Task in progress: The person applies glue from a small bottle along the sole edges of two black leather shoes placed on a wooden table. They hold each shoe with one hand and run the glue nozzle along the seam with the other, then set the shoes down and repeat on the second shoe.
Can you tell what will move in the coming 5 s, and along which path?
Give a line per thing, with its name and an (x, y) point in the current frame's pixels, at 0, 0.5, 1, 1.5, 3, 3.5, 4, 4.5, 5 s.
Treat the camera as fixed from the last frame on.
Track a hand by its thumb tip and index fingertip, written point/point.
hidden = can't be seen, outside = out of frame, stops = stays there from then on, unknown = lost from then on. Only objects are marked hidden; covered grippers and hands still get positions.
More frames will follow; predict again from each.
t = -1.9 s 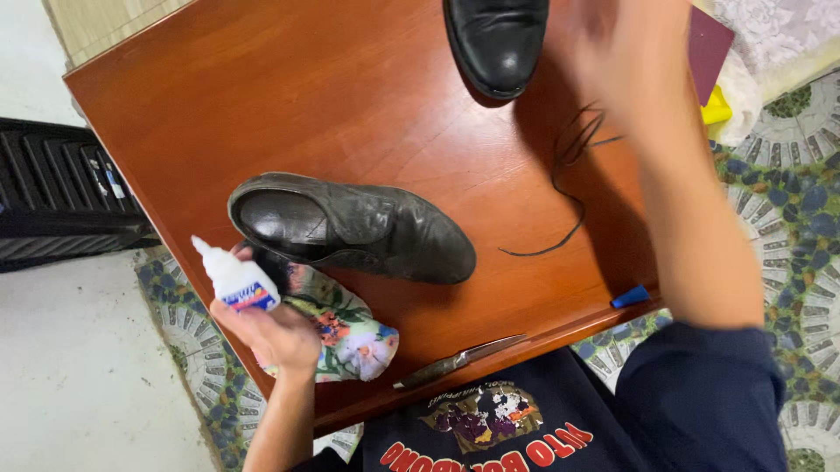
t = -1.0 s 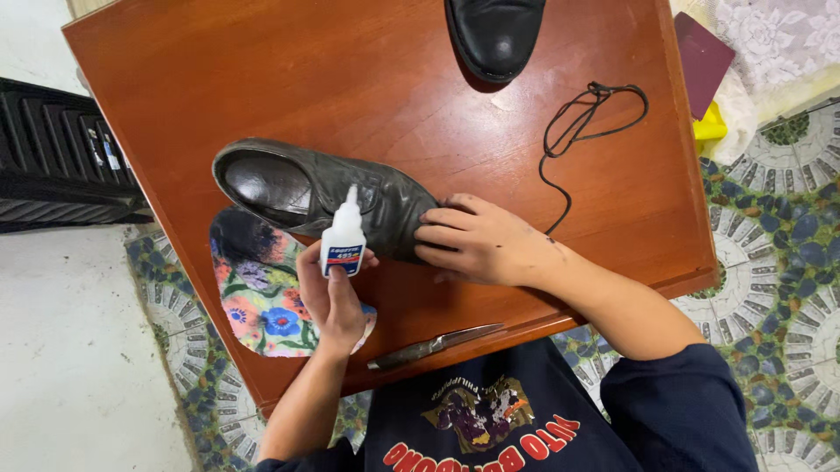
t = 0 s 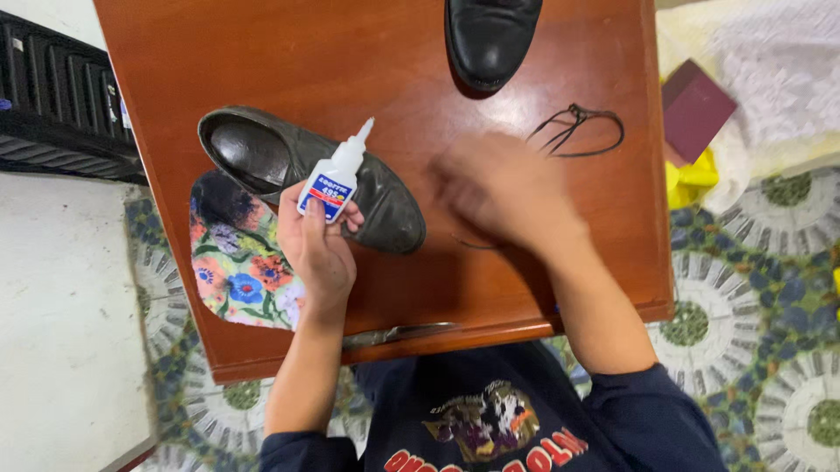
white glue bottle with blue label: (332, 184) (356, 197) (356, 219) (358, 207) (473, 16) (477, 24) (485, 27) (493, 29) (507, 43)
shiny black leather shoe: (491, 35) outside outside outside outside outside outside stops
left hand: (309, 200)/(320, 184) (331, 209)/(339, 193) (333, 232)/(336, 211) (333, 214)/(343, 198) outside (484, 4)/outside (495, 11)/outside (508, 15)/(488, 2) (523, 30)/(501, 18)
right hand: (453, 191)/(453, 164) (495, 81)/(504, 37) (490, 86)/(495, 50) (511, 92)/(538, 46) (541, 134)/(593, 89) (539, 136)/(588, 89) stops

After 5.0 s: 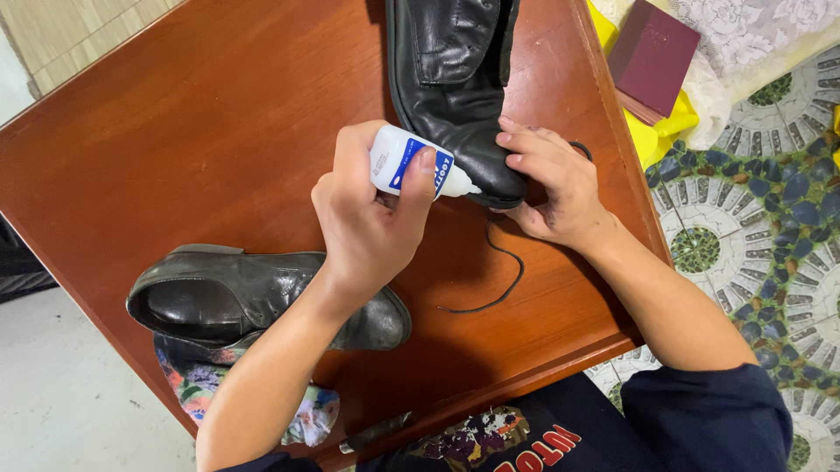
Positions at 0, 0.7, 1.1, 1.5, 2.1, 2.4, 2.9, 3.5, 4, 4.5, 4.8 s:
white glue bottle with blue label: (415, 167) (438, 173) (407, 171) (456, 181) (429, 191) (437, 194) (430, 200) (369, 180) (349, 164) (277, 157) (281, 243)
shiny black leather shoe: (450, 72) (447, 72) (447, 74) (442, 73) (439, 78) (439, 78) (440, 79) (441, 81) (446, 82) (452, 73) (434, 88)
left hand: (426, 151)/(399, 142) (455, 156)/(420, 140) (421, 154)/(390, 145) (476, 170)/(440, 151) (437, 178)/(406, 161) (448, 181)/(413, 164) (441, 186)/(402, 169) (372, 165)/(342, 156) (348, 149)/(321, 142) (229, 145)/(258, 145) (277, 263)/(275, 231)
right hand: (486, 193)/(513, 157) (487, 191)/(512, 159) (487, 192)/(510, 159) (484, 196)/(506, 161) (486, 194)/(508, 159) (483, 193)/(506, 159) (483, 191)/(505, 158) (484, 188)/(507, 157) (483, 194)/(515, 154) (486, 198)/(519, 147) (471, 209)/(491, 171)

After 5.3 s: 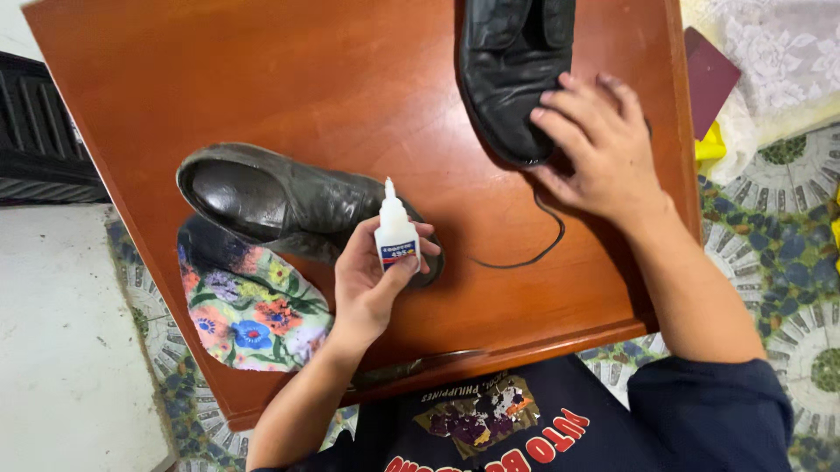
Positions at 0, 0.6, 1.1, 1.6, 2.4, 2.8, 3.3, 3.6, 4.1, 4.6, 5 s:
white glue bottle with blue label: (396, 239) (369, 274) (385, 275) (414, 267) (414, 215) (412, 207) (417, 209) (426, 207) (437, 203) (447, 200) (471, 196)
shiny black leather shoe: (514, 55) (495, 95) stops
left hand: (412, 255)/(405, 218) (392, 286)/(365, 250) (405, 291)/(378, 256) (423, 278)/(411, 254) (422, 218)/(398, 199) (419, 207)/(399, 194) (423, 212)/(404, 197) (433, 206)/(413, 193) (446, 199)/(421, 188) (456, 197)/(432, 184) (478, 196)/(461, 180)
right hand: (534, 162)/(539, 116) (529, 186)/(546, 131) (648, 181)/(657, 170) (578, 174)/(579, 154) (518, 195)/(521, 175) (530, 179)/(533, 165) (531, 178)/(531, 162) (532, 180)/(532, 161) (533, 182)/(534, 161) stops

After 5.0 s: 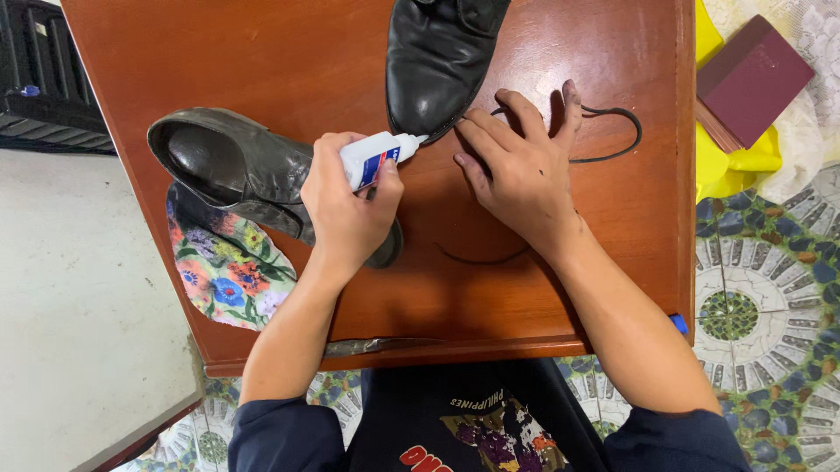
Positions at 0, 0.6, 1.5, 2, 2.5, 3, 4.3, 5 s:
white glue bottle with blue label: (375, 156) (401, 148) (442, 123) (403, 155) (417, 151) (441, 140) (465, 133) (419, 159)
left hand: (387, 158)/(360, 137) (413, 152)/(392, 133) (450, 128)/(441, 107) (415, 155)/(395, 135) (424, 153)/(408, 131) (441, 155)/(436, 124) (450, 148)/(461, 132) (418, 176)/(415, 157)
right hand: (459, 152)/(466, 125) (462, 152)/(465, 119) (466, 148)/(470, 124) (465, 160)/(471, 128) (460, 160)/(468, 130) (460, 161)/(467, 128) (477, 157)/(473, 133) (460, 165)/(466, 138)

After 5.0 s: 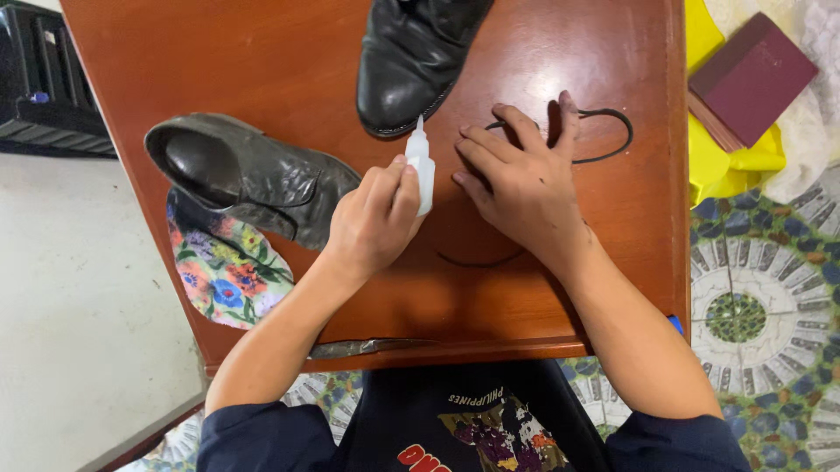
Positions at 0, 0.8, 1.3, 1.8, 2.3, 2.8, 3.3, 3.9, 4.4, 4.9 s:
white glue bottle with blue label: (419, 168) (239, 291) (226, 266) (232, 255) (239, 256) (261, 280) (224, 255) (251, 233) (236, 259) (254, 263)
shiny black leather shoe: (416, 52) (416, 52) (416, 52) (422, 50) (243, 160) stops
dusty worn black leather shoe: (273, 181) (273, 181) (273, 181) (273, 181) (273, 181) (256, 215) (241, 213) (285, 148) (264, 179) (256, 220)
left hand: (418, 184)/(414, 167) (220, 304)/(236, 278) (197, 269)/(226, 261) (206, 250)/(233, 245) (212, 258)/(242, 252) (231, 282)/(256, 283) (190, 259)/(218, 243) (220, 236)/(258, 236) (205, 262)/(231, 245) (231, 269)/(250, 246)
right hand: (460, 172)/(464, 145) (479, 167)/(475, 148) (333, 215)/(333, 212) (484, 22)/outside (461, 157)/(443, 114) (373, 251)/(331, 225) (360, 240)/(343, 250) (366, 212)/(391, 193) (376, 226)/(364, 235) (381, 241)/(371, 245)

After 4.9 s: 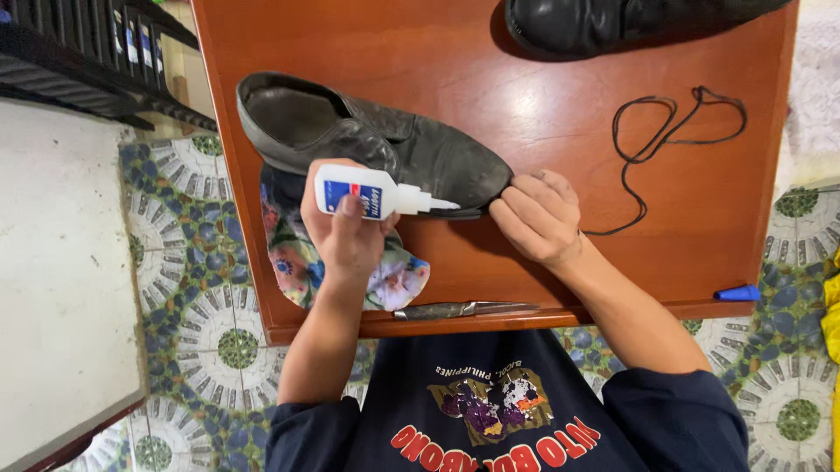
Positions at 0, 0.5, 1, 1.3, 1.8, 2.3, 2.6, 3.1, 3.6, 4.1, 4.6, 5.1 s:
white glue bottle with blue label: (367, 194) (386, 184) (395, 176) (404, 178) (411, 190) (421, 204) (420, 204) (417, 211) (426, 223) (418, 227) (421, 230) (429, 241)
dusty worn black leather shoe: (378, 144) (415, 100) (422, 85) (418, 85) (417, 82) (418, 77) (419, 75) (417, 73) (410, 85) (408, 84) stops
left hand: (349, 195)/(356, 174) (394, 181)/(382, 162) (403, 171)/(386, 152) (413, 174)/(394, 155) (428, 187)/(404, 167) (439, 198)/(413, 177) (436, 199)/(412, 178) (433, 204)/(407, 182) (444, 217)/(419, 199) (433, 221)/(408, 202) (435, 224)/(407, 201) (446, 237)/(417, 213)
right hand: (502, 195)/(497, 197) (504, 187)/(500, 196) (509, 182)/(507, 191) (502, 184)/(504, 197) (501, 182)/(507, 193) (502, 181)/(510, 191) (506, 181)/(511, 188) (508, 185)/(522, 206) (505, 188)/(521, 211) (491, 181)/(527, 180) (497, 171)/(524, 183) (499, 184)/(520, 186)

